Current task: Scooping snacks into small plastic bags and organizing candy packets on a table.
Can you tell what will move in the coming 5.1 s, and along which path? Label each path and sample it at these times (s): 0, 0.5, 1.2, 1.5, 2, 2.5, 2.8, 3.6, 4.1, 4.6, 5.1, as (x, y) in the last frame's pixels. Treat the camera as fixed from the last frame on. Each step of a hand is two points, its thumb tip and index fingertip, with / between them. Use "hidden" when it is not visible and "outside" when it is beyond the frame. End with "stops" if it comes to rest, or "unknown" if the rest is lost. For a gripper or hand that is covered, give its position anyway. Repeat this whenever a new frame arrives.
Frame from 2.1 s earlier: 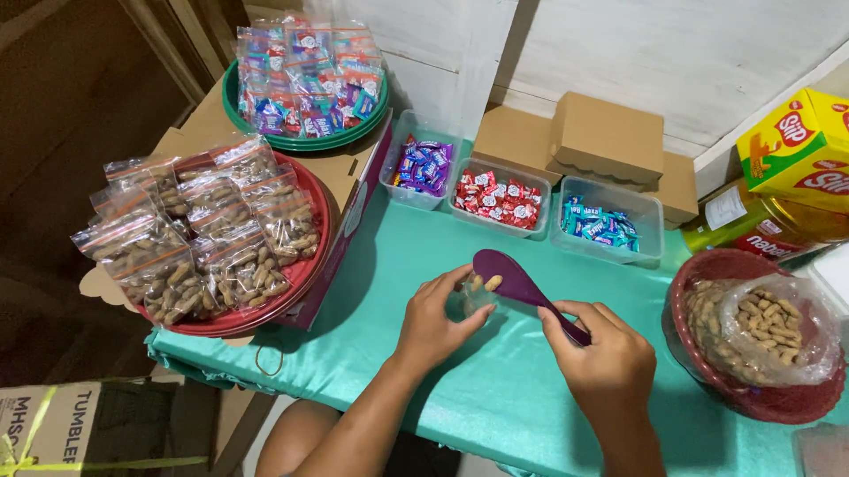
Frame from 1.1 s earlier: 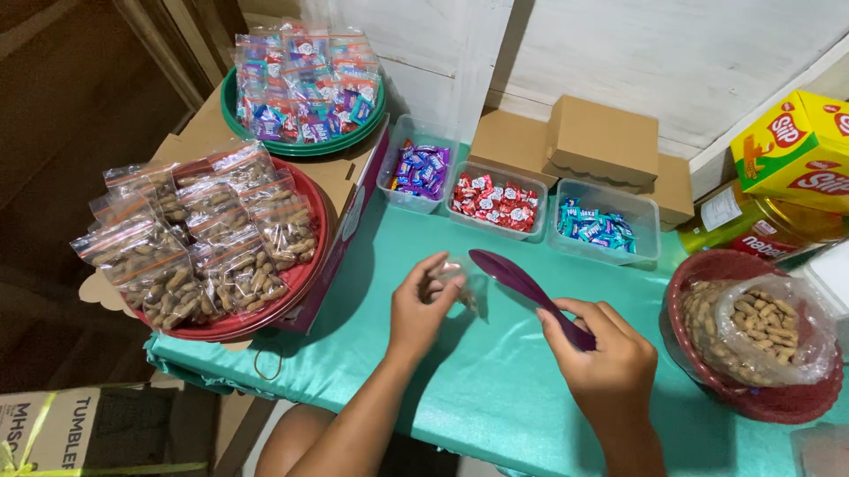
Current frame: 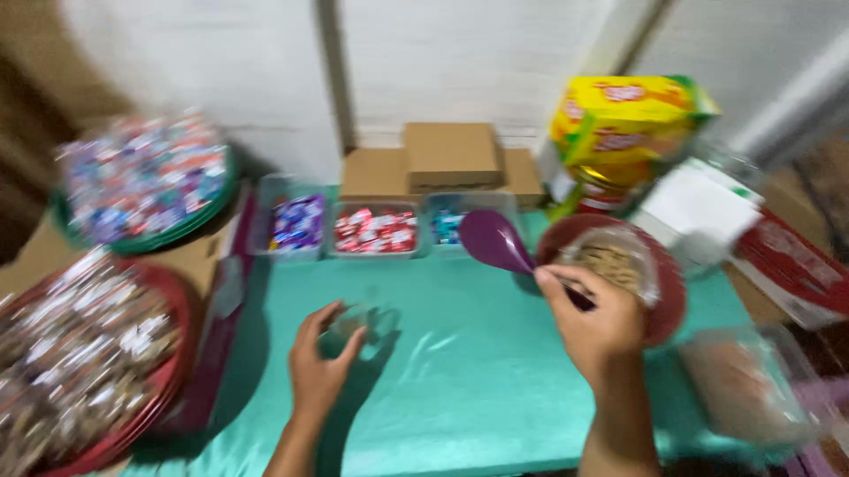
purple plastic spoon: (508, 252) (638, 258) (624, 265) (625, 266) (625, 263) (622, 262) (627, 267) (630, 268) (589, 258) (466, 273) (391, 303)
small clear zip bag: (346, 329) (356, 334) (357, 337) (356, 336) (357, 336) (354, 336) (356, 335) (361, 334) (360, 334) (364, 329) (354, 331)
left hand: (362, 332)/(340, 305) (365, 336)/(340, 309) (363, 348)/(342, 311) (361, 348)/(340, 310) (367, 346)/(342, 313) (360, 350)/(340, 312) (363, 349)/(341, 314) (371, 348)/(348, 313) (371, 342)/(348, 313) stops
right hand: (542, 276)/(544, 275) (668, 286)/(658, 288) (649, 285)/(639, 289) (653, 285)/(642, 286) (651, 283)/(639, 284) (645, 282)/(632, 280) (657, 289)/(645, 291) (662, 285)/(649, 299) (623, 278)/(619, 297) (500, 292)/(506, 297) (423, 322)/(425, 316)

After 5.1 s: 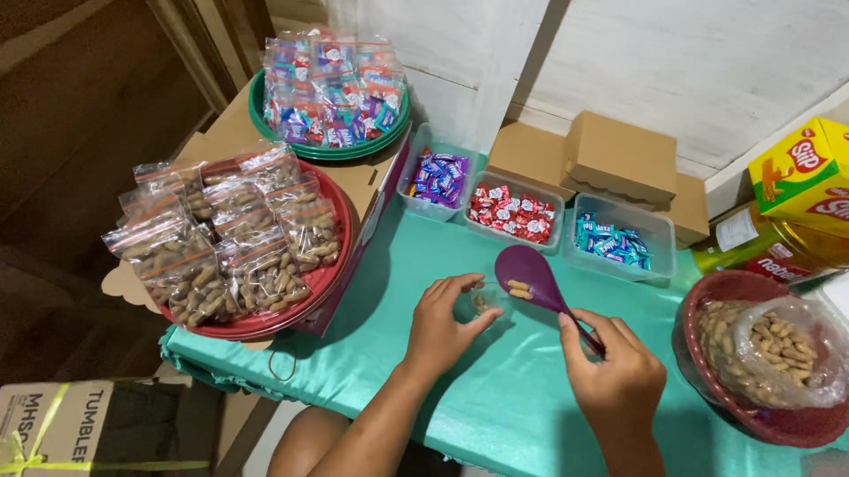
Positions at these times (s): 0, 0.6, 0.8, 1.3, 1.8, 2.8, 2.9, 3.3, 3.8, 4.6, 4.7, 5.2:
purple plastic spoon: (537, 288) (516, 296) (524, 294) (584, 280) (821, 302) (844, 351) (848, 356) (841, 356) (837, 356) (842, 355) (848, 357) (767, 325)
small clear zip bag: (482, 299) (483, 298) (484, 297) (486, 308) (472, 310) (436, 307) (433, 303) (440, 306) (450, 313) (463, 320) stops
left hand: (500, 316)/(483, 280) (501, 315)/(483, 279) (499, 315)/(483, 281) (498, 317)/(484, 284) (492, 323)/(472, 301) (459, 305)/(453, 303) (456, 305)/(450, 293) (461, 311)/(458, 295) (474, 320)/(471, 303) (489, 322)/(479, 317) (491, 323)/(482, 314) (496, 333)/(486, 297)
right hand: (567, 320)/(570, 314) (535, 326)/(547, 313) (545, 324)/(554, 314) (607, 316)/(617, 306) (836, 351)/(847, 352) outside outside outside/(841, 391) outside/(832, 389) outside/(846, 399) outside (802, 368)/(780, 373)

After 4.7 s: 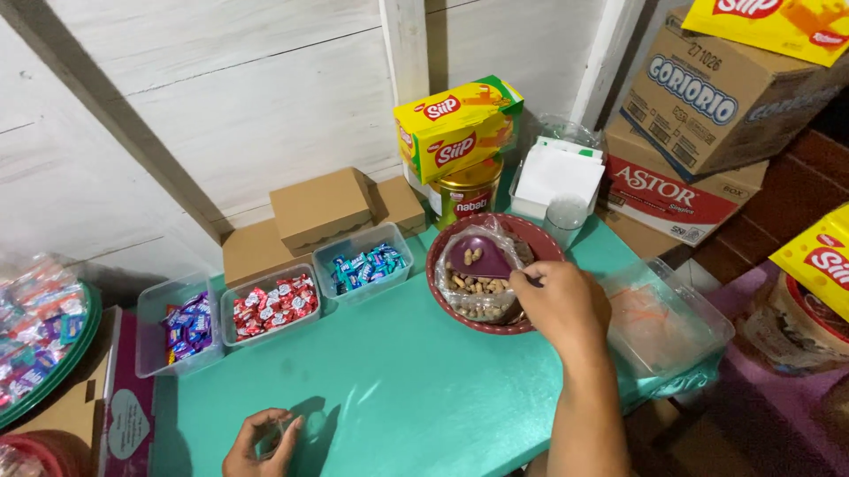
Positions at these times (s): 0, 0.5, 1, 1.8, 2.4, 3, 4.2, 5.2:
purple plastic spoon: (486, 261) (438, 275) (346, 341) (270, 411) (258, 421) (294, 359) (505, 280) (494, 265)
small clear zip bag: (272, 437) (274, 440) (265, 435) (257, 437) (244, 440) (259, 434) (263, 440) (265, 441)
left hand: (300, 417)/(287, 416) (307, 423)/(280, 400) (298, 423)/(261, 392) (284, 426)/(248, 393) (275, 428)/(234, 391) (293, 418)/(261, 390) (294, 421)/(264, 397) (297, 424)/(267, 398)
right hand: (514, 276)/(515, 290) (466, 291)/(472, 298) (376, 349)/(383, 346) (303, 417)/(304, 409) (289, 426)/(287, 417) (331, 371)/(327, 360) (539, 285)/(556, 315) (522, 273)/(523, 293)

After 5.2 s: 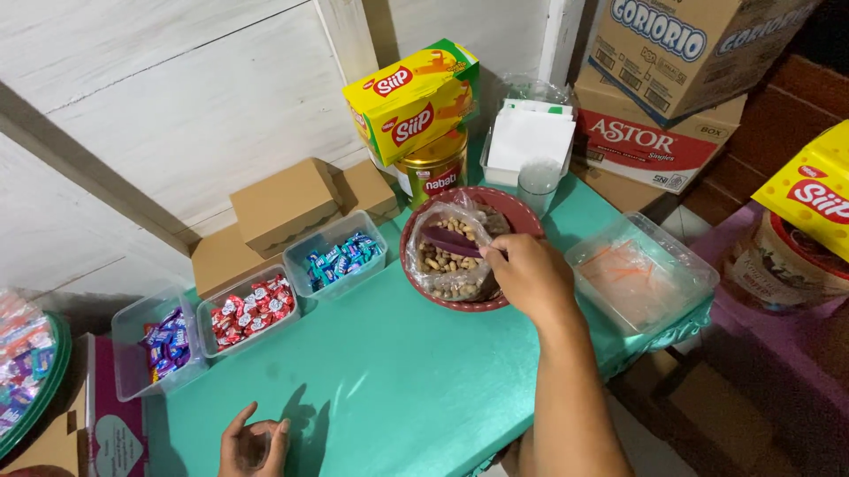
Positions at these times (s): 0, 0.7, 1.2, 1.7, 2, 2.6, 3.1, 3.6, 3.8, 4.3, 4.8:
purple plastic spoon: (459, 244) (450, 265) (458, 242) (450, 257) (446, 267) (456, 269) (459, 262) (458, 240) stops
right hand: (488, 248)/(493, 269) (479, 259)/(476, 267) (493, 254)/(492, 253) (484, 271)/(476, 262) (474, 273)/(473, 272) (478, 275)/(484, 273) (485, 263)/(488, 259) (493, 246)/(491, 241) stops

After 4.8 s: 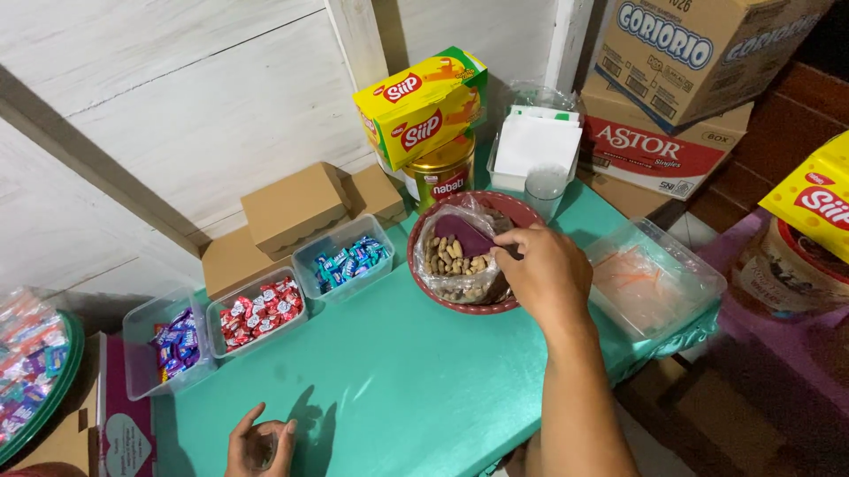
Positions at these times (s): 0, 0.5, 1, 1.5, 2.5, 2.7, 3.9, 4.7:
purple plastic spoon: (468, 238) (468, 239) (465, 244) (459, 242) (460, 246) (457, 246) (264, 409) (287, 358)
left hand: (293, 425)/(260, 405) (293, 425)/(261, 404) (294, 425)/(261, 405) (294, 423)/(263, 405) (294, 423)/(263, 405) (296, 423)/(267, 406) (275, 435)/(223, 399) (224, 430)/(231, 396)
right hand: (496, 250)/(495, 244) (495, 252)/(495, 245) (492, 251)/(492, 258) (484, 252)/(484, 252) (488, 255)/(486, 259) (487, 254)/(488, 258) (300, 404)/(293, 394) (320, 361)/(313, 350)

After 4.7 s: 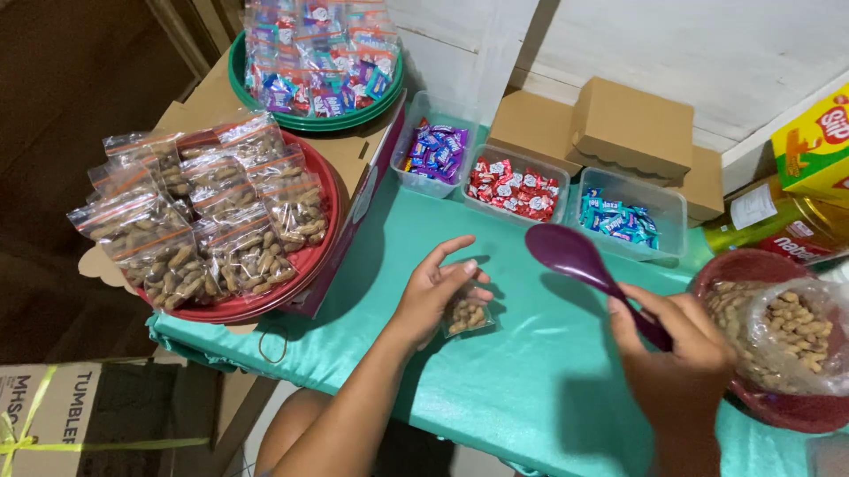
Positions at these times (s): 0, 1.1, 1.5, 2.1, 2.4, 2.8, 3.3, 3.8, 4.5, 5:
purple plastic spoon: (584, 268) outside (835, 350) (843, 345) (846, 344) (841, 348) (843, 343) (840, 344) outside (771, 309)
small clear zip bag: (467, 303) (438, 288) (430, 286) (435, 289) (434, 288) (434, 290) (437, 291) (436, 289) (438, 292) (465, 307)
left hand: (473, 266)/(475, 239) (467, 287)/(459, 263) (454, 289)/(451, 264) (460, 293)/(455, 268) (458, 291)/(452, 267) (458, 293)/(454, 268) (462, 295)/(457, 270) (461, 293)/(456, 268) (464, 296)/(459, 270) (491, 315)/(484, 282)
right hand: (617, 300)/(624, 286) outside outside/(848, 384) outside/(847, 383) outside outside outside outside/(848, 375) outside (812, 353)/(789, 351)

